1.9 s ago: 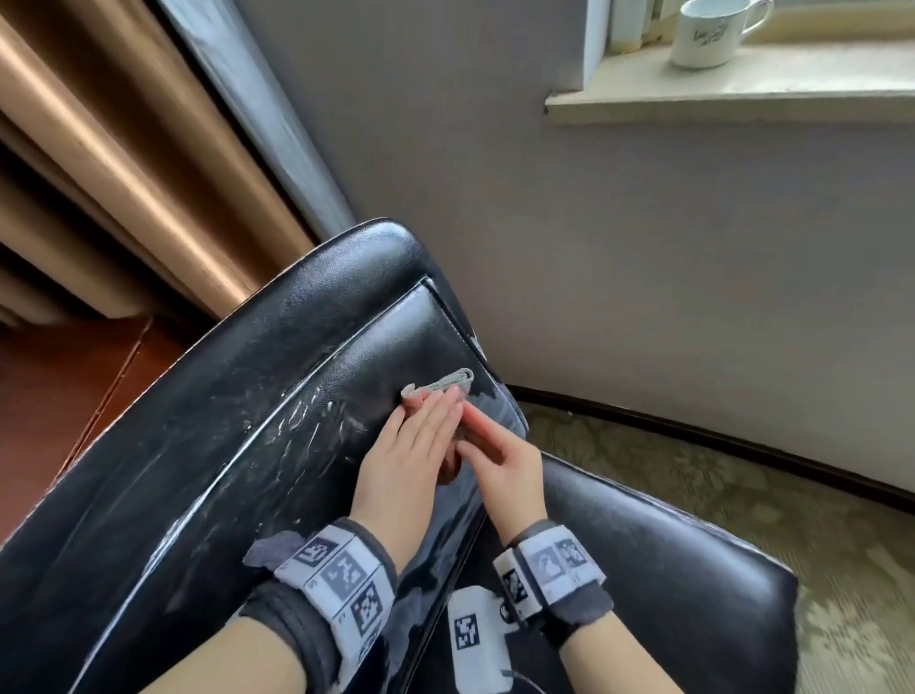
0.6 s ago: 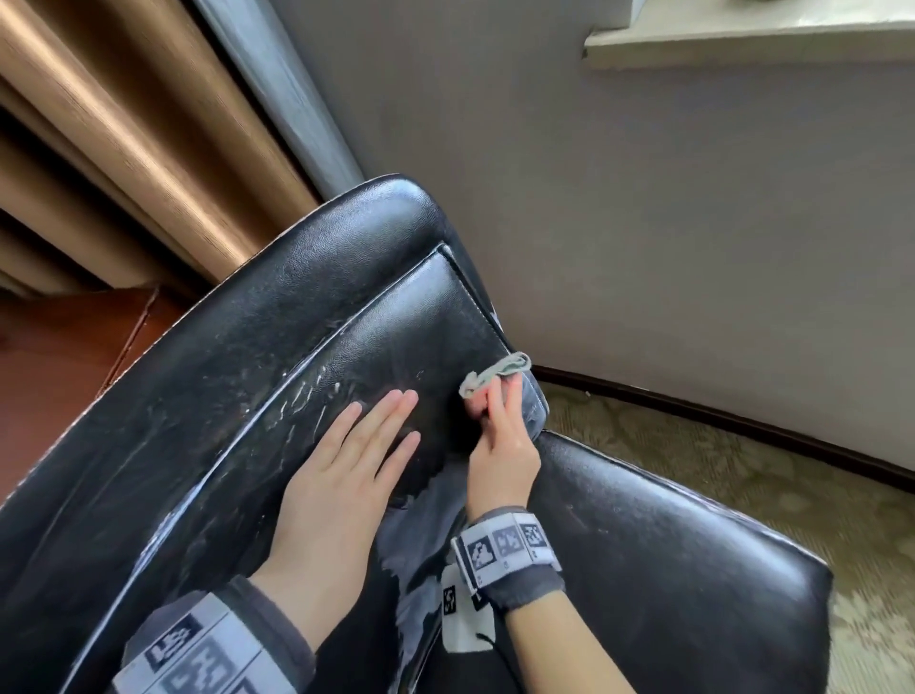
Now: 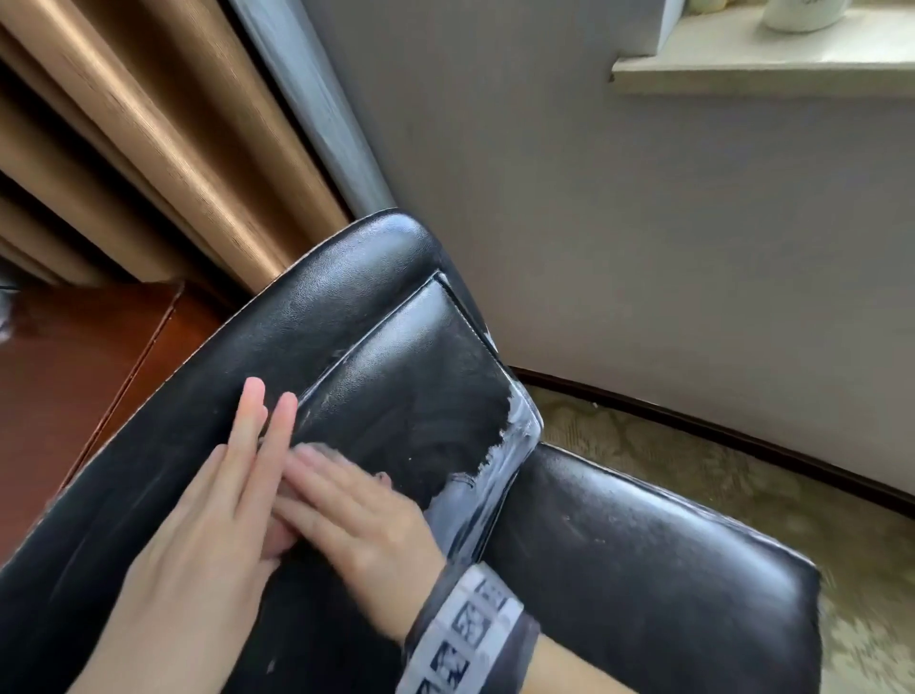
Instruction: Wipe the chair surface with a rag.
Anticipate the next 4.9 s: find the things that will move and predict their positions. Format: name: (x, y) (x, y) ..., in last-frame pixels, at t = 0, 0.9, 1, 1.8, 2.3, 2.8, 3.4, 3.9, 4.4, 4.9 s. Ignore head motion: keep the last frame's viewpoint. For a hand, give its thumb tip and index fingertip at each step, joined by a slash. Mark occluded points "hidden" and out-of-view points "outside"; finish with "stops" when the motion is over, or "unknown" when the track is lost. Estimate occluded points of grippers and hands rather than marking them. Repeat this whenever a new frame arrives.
gray-pink rag: (322, 465) (459, 376) (503, 380) (529, 357) (515, 396) (423, 498) (414, 530) (416, 549) (443, 530) (440, 516)
left hand: (281, 603)/(305, 402) (263, 565)/(348, 420) (271, 583)/(357, 417) (278, 547)/(357, 406) (285, 535)/(364, 399) (303, 555)/(349, 439) outside/(242, 572) outside/(243, 578) (268, 690)/(242, 592) outside/(238, 647)
right hand: (306, 503)/(280, 480) (478, 437)/(460, 377) (505, 438)/(503, 377) (553, 382)/(513, 365) (522, 461)/(504, 395) (433, 564)/(418, 495) (384, 579)/(407, 515) (409, 604)/(417, 536) (450, 584)/(440, 516) (485, 544)/(447, 516)

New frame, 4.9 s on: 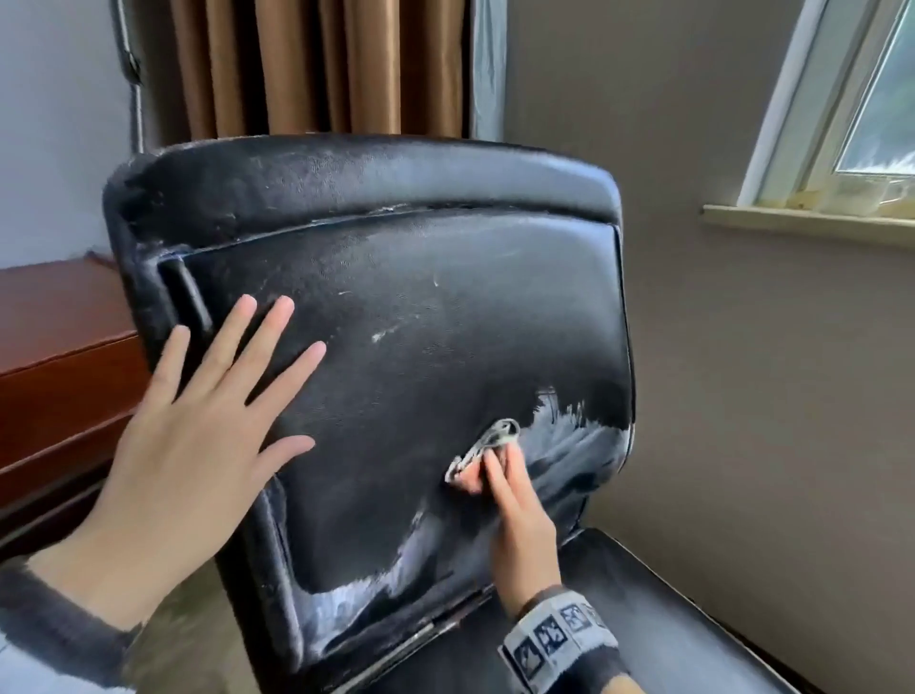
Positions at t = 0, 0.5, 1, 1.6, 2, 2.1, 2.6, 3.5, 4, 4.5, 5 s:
gray-pink rag: (480, 454) (518, 427) (515, 422) (349, 610) (321, 665) (329, 680) (348, 684) (423, 630) (420, 554) (349, 644) (382, 629)
left hand: (309, 434)/(312, 348) (308, 459)/(300, 378) (292, 465)/(286, 385) (293, 497)/(287, 397) (298, 492)/(287, 399) (300, 491)/(290, 405) (294, 492)/(288, 409) (339, 561)/(328, 467) (364, 551)/(356, 463) (356, 554)/(345, 462) (362, 549)/(352, 456)
right hand: (513, 516)/(490, 451) (541, 501)/(522, 434) (517, 501)/(499, 435) (405, 653)/(343, 611) (358, 657)/(312, 646) (354, 682)/(314, 660) (366, 682)/(331, 663) (428, 629)/(402, 615) (450, 630)/(429, 592) (372, 685)/(362, 673) outside/(401, 663)

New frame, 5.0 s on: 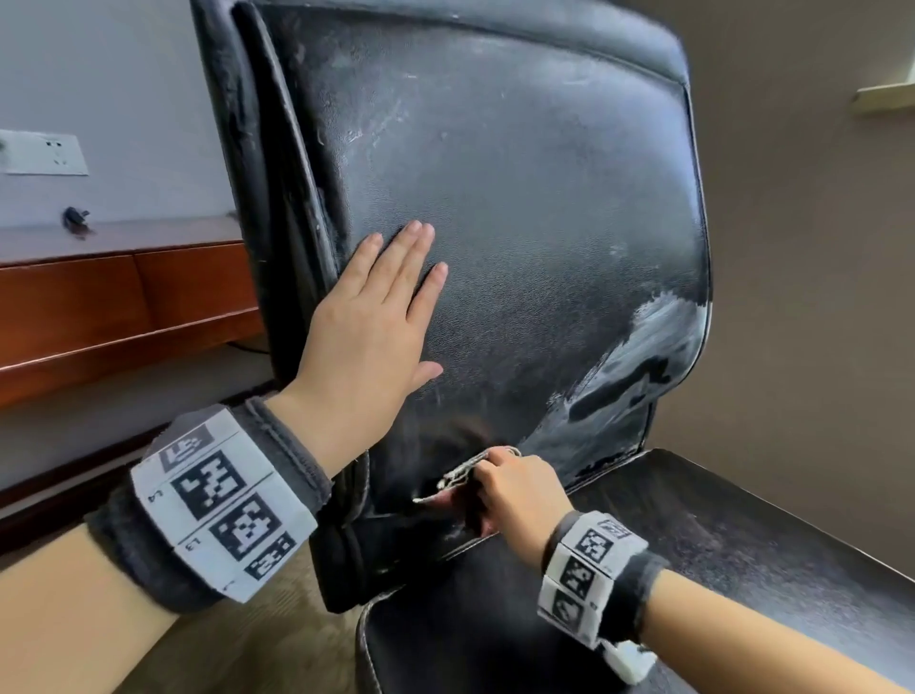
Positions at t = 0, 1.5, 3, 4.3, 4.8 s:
gray-pink rag: (460, 484) (409, 522) (601, 438) (543, 451) (605, 361)
left hand: (447, 356)/(443, 246) (453, 353)/(448, 242) (435, 450)/(491, 368) (468, 429)/(512, 355) (516, 409)/(545, 320)
right hand: (476, 564)/(479, 517) (408, 522)/(410, 514) (600, 427)/(596, 412) (542, 448)/(534, 443) (610, 394)/(603, 380)

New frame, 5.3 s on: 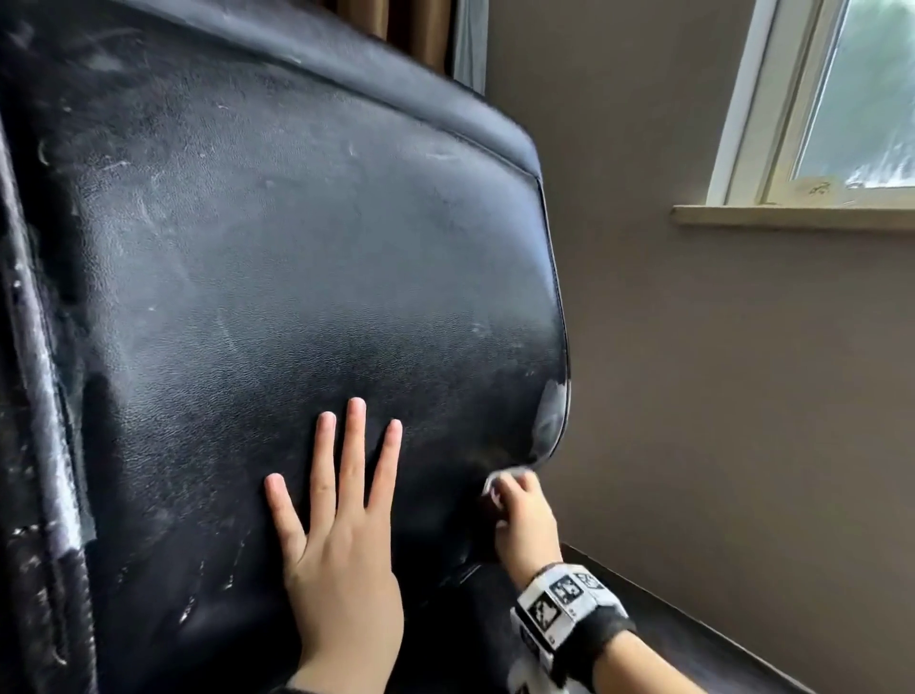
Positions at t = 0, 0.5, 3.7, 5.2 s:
gray-pink rag: (500, 486) (524, 462) hidden (350, 455)
left hand: (335, 542)/(385, 422) (344, 575)/(387, 428) (309, 546)/(355, 468) outside/(49, 500)
right hand: (514, 518)/(482, 487) (531, 466)/(523, 436) (327, 608)/(312, 597) (320, 541)/(299, 439)

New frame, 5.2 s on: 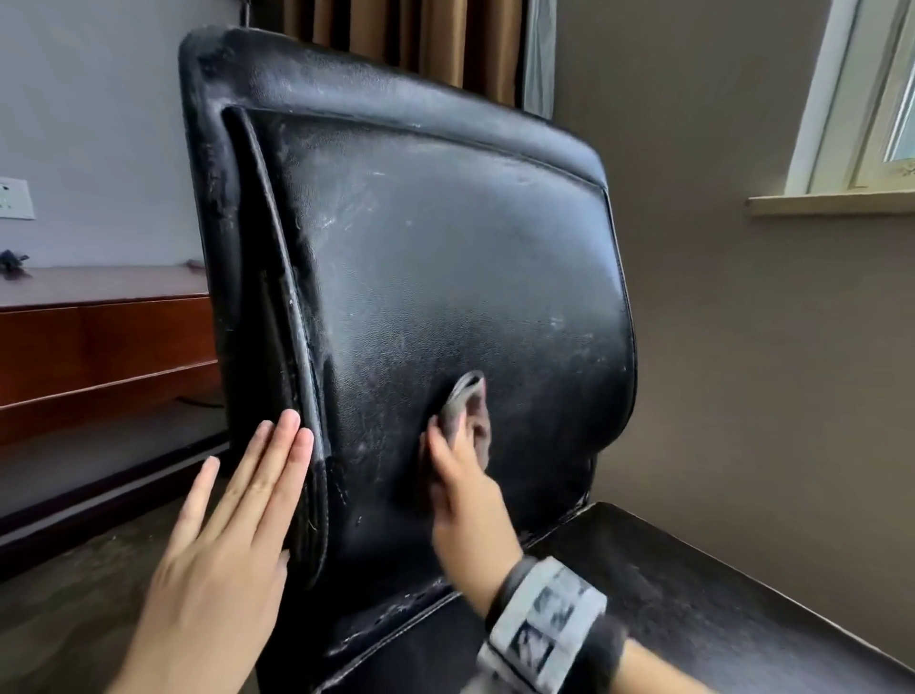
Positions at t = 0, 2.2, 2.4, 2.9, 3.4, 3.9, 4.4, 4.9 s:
gray-pink rag: (465, 418) hidden (460, 550) (445, 367) (388, 232) (468, 220) (430, 157) (322, 96)
black leather swivel chair: (443, 393) (443, 393) (443, 393) (443, 393) (443, 393) (443, 393) (461, 322) (452, 304)
left hand: (271, 548)/(300, 431) (373, 490)/(384, 425) (378, 485)/(384, 424) (382, 486)/(376, 365) (384, 452)/(292, 285) (323, 204)/(310, 50) (295, 182)/(301, 86) (191, 47)/outside

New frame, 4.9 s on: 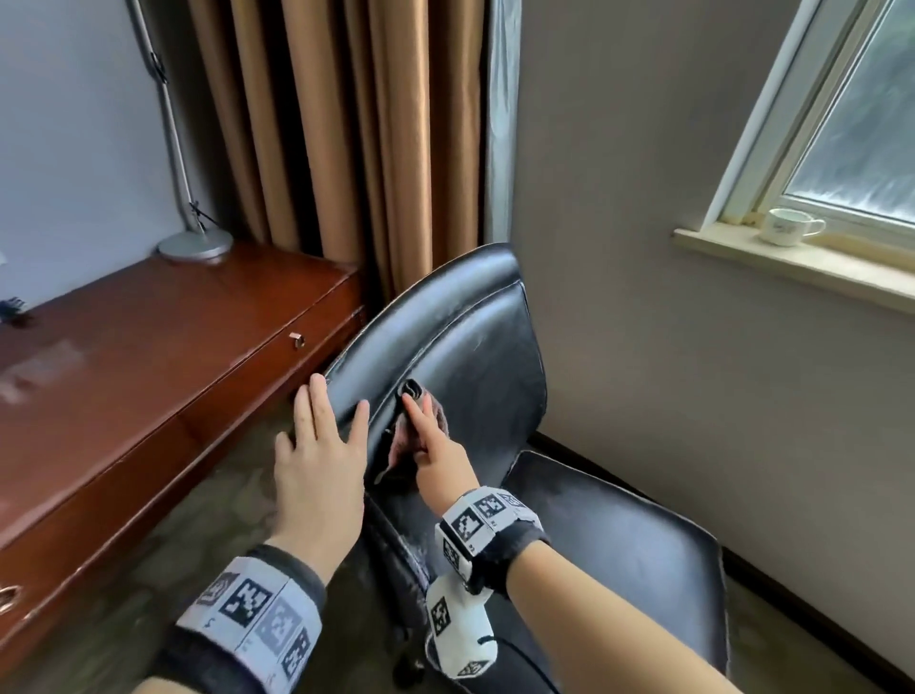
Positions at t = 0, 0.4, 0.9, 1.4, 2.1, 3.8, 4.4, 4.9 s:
gray-pink rag: (412, 426) (417, 540) outside outside outside outside outside outside
black leather swivel chair: (472, 444) (464, 540) (486, 621) (535, 680) outside (763, 606) (787, 598) (809, 591)
left hand: (360, 457)/(366, 384) (261, 691)/(327, 597) (357, 631)/(380, 583) outside outside/(681, 678) outside unknown
right hand: (435, 462)/(406, 391) (454, 560)/(407, 486) outside/(443, 615) outside outside outside unknown

